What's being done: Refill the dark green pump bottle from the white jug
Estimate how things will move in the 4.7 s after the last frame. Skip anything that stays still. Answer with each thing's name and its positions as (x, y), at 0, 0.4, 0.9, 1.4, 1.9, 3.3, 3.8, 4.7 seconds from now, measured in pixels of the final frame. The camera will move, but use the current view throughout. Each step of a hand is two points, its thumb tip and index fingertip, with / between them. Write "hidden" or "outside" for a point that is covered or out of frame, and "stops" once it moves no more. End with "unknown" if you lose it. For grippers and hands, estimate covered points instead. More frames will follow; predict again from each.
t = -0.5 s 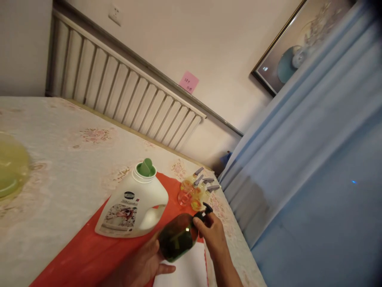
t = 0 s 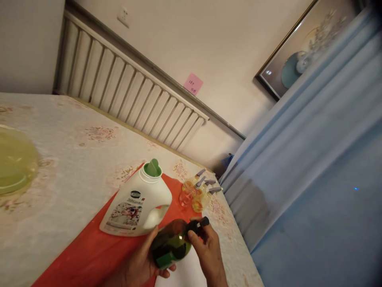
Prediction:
left hand: (159, 226)/(177, 234) (161, 231)/(180, 230) (166, 245)/(178, 232) (163, 227)/(179, 229) (162, 227)/(179, 230) (163, 229)/(179, 242) (163, 228)/(179, 239) (164, 230)/(181, 236)
right hand: (190, 231)/(189, 225) (196, 231)/(197, 219) (198, 230)/(201, 218) (196, 231)/(200, 218) (197, 231)/(202, 217) (199, 230)/(203, 213) (199, 226)/(202, 217) (198, 226)/(201, 217)

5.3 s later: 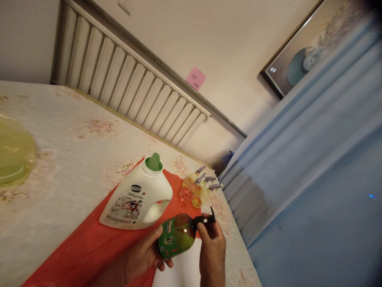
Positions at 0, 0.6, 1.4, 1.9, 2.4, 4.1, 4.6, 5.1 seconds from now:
dark green bottle: (177, 236) (177, 236) (176, 231) (173, 235) (169, 236) (160, 248) (159, 249) (155, 249)
black pump head with white tube: (205, 221) (204, 218) (239, 210) (203, 219) (194, 219) (189, 220) stops
left hand: (164, 224)/(179, 229) (164, 224)/(179, 230) (163, 221)/(178, 227) (159, 225)/(173, 234) (153, 226)/(169, 234) (153, 275)/(160, 227) (158, 268)/(161, 228) unknown
right hand: (200, 221)/(203, 214) (198, 220)/(202, 213) (240, 209)/(240, 211) (200, 212)/(198, 219) (191, 217)/(190, 218) (157, 268)/(166, 227) (155, 270)/(165, 227) (153, 270)/(164, 227)

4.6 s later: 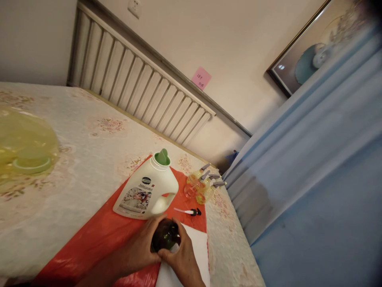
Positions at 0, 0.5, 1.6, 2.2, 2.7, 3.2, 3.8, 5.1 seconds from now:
dark green bottle: (166, 236) (163, 235) (162, 235) (161, 228) (163, 219) (163, 219) hidden hidden
white jug with green spout: (148, 190) (148, 190) (150, 170) (194, 187) (220, 238) (230, 252) (224, 245) (224, 240)
right hand: (163, 254)/(172, 217) (162, 253)/(170, 217) (167, 174)/(168, 172) (207, 180)/(211, 184) (234, 215)/(223, 203) (236, 230)/(224, 218) (226, 225)/(216, 214) (222, 220)/(213, 209)

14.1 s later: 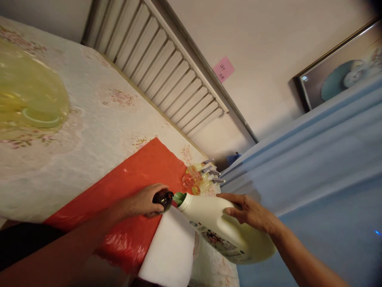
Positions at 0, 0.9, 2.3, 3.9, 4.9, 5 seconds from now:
dark green bottle: (162, 199) (163, 200) (163, 200) hidden hidden (158, 222)
white jug with green spout: (226, 228) (226, 228) (226, 227) (205, 189) (151, 174) (152, 173)
right hand: (224, 209)/(216, 198) (224, 209)/(216, 198) (224, 209)/(216, 197) (221, 194)/(219, 186) (171, 188)/(174, 177) (176, 194)/(181, 180)

